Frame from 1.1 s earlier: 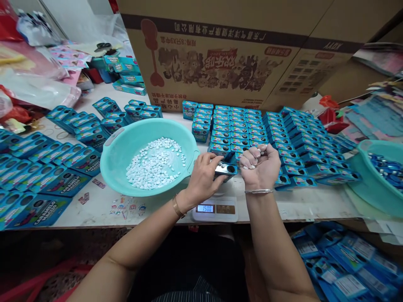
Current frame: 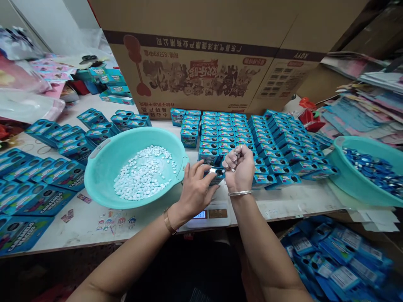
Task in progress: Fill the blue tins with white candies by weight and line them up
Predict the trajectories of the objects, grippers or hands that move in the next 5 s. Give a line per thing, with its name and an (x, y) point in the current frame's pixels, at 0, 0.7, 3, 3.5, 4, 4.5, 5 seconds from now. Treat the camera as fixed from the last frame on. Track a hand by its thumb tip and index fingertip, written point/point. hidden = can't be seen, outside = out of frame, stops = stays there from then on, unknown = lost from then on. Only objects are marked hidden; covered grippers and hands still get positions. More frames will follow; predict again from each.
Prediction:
blue candy tin: (215, 175) (208, 177) (175, 120) stops
blue candy tin: (142, 121) (142, 121) (142, 121) (142, 121) (174, 88) (212, 172) (206, 172)
blue candy tin: (137, 124) (137, 124) (137, 124) (136, 124) (161, 89) (209, 182) (174, 199)
handful of white candies: (236, 161) (277, 179) hidden hidden hidden (304, 227) (277, 206)
left hand: (215, 183)/(215, 174) (187, 177)/(185, 164) (175, 123)/(175, 114) (139, 130)/(148, 118) (167, 107)/(173, 77) (206, 186)/(221, 163) (172, 206)/(190, 179)
right hand: (242, 143)/(239, 153) (280, 171)/(283, 180) unknown

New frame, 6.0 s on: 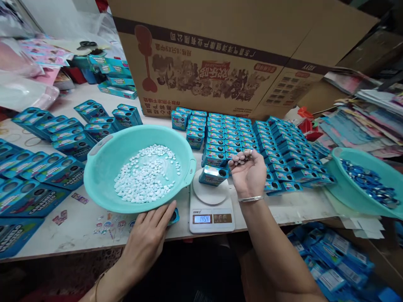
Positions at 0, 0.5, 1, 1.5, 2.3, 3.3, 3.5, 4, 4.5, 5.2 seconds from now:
blue candy tin: (213, 176) (213, 176) (213, 176) (213, 176) (213, 176) (213, 176) (213, 176) (219, 170) (215, 179) (215, 179)
blue candy tin: (167, 218) (166, 219) (165, 219) (163, 220) (144, 224) (94, 226) stops
handful of white candies: hidden hidden hidden hidden hidden (241, 159) (243, 163) (242, 162) (280, 179) (266, 188)
left hand: (162, 222)/(177, 202) (165, 223)/(172, 203) (163, 222)/(168, 204) (162, 223)/(165, 206) (141, 228)/(144, 213) (128, 229)/(88, 214) (209, 195)/(208, 171) (223, 176)/(225, 167) (192, 181)/(184, 159) (198, 195)/(199, 176)
right hand: (251, 149)/(249, 156) (242, 155)/(240, 152) (241, 155)/(237, 156) (234, 153)/(229, 153) (125, 191)/(128, 188) (251, 135)/(242, 147) (259, 142)/(247, 153) (256, 144)/(241, 153) (290, 165)/(286, 171) (273, 171)/(271, 179)

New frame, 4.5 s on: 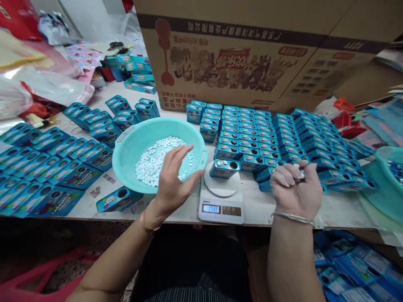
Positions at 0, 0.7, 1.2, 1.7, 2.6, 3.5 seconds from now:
blue candy tin: (224, 169) (224, 169) (229, 168) (229, 168) (231, 168) (223, 156)
handful of white candies: (298, 174) (281, 184) (278, 179) (273, 184) (303, 212) (281, 198)
left hand: (202, 168)/(195, 147) (207, 183)/(209, 165) (223, 160)/(223, 160) (220, 158)/(221, 162) (231, 176)/(243, 137) (228, 162)/(230, 147)
right hand: (312, 160)/(306, 166) (291, 166)/(287, 174) (286, 166)/(282, 173) (276, 177)/(276, 180) (302, 200)/(307, 205) (280, 186)/(283, 190)

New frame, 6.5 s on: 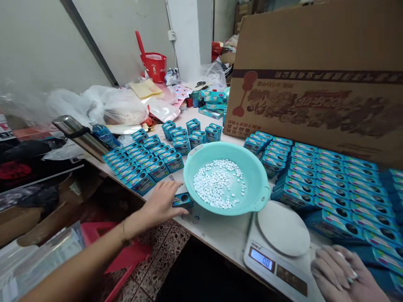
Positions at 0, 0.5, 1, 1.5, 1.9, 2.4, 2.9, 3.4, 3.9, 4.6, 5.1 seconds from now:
blue candy tin: (179, 201) (259, 231) (299, 222) (299, 222) (299, 222) (303, 219) (308, 220) (291, 219) (291, 219) (291, 219) (305, 223)
handful of white candies: hidden outside outside outside outside (348, 220) hidden hidden hidden hidden hidden
handful of white candies: hidden hidden hidden hidden hidden hidden hidden hidden hidden (220, 179) (366, 221)
left hand: (187, 206)/(185, 186) (252, 236)/(263, 225) (299, 224)/(312, 185) (225, 210)/(216, 184) (298, 239)/(306, 205) (315, 231)/(315, 220) (323, 238)/(319, 209) (214, 205)/(201, 181) (220, 212)/(190, 176) (218, 217)/(190, 179) (300, 242)/(303, 209)

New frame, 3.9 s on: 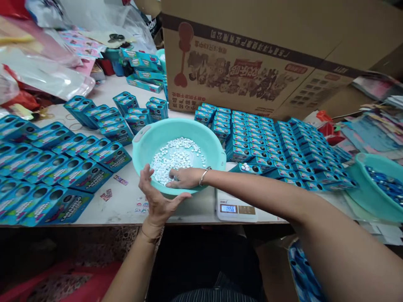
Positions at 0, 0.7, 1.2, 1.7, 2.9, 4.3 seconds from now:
blue candy tin: (246, 169) (246, 169) (253, 170) (251, 169) (258, 170) (253, 170)
handful of white candies: hidden (182, 160) (281, 154) (277, 158) (279, 156) (277, 162)
left hand: (191, 191)/(145, 168) (190, 196)/(146, 171) (251, 185)/(251, 161) (252, 179)/(259, 159) (255, 147)/(244, 138) (258, 177)/(260, 159)
right hand: (166, 187)/(170, 179) (179, 146)/(177, 149) (285, 134)/(279, 144) (286, 138)/(275, 147) (290, 140)/(278, 149) (293, 142)/(281, 151)

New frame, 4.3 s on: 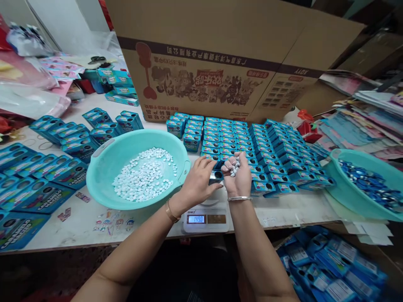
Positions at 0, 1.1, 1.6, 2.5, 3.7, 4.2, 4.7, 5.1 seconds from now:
handful of white candies: (234, 167) (235, 167) (236, 167) (250, 166) (264, 174) (268, 185) (262, 183) (274, 189)
left hand: (220, 184)/(220, 165) (231, 174)/(232, 174) (230, 172)/(231, 173) (220, 174)/(219, 174) (206, 170)/(208, 166) (202, 176)/(205, 172) (209, 172)/(214, 176) (171, 156)/(176, 148)
right hand: (246, 146)/(237, 155) (251, 147)/(240, 155) (250, 148)/(241, 156) (255, 154)/(254, 159) (268, 163)/(269, 170) (272, 174)/(272, 182) (267, 171)/(265, 179) (277, 180)/(277, 185)

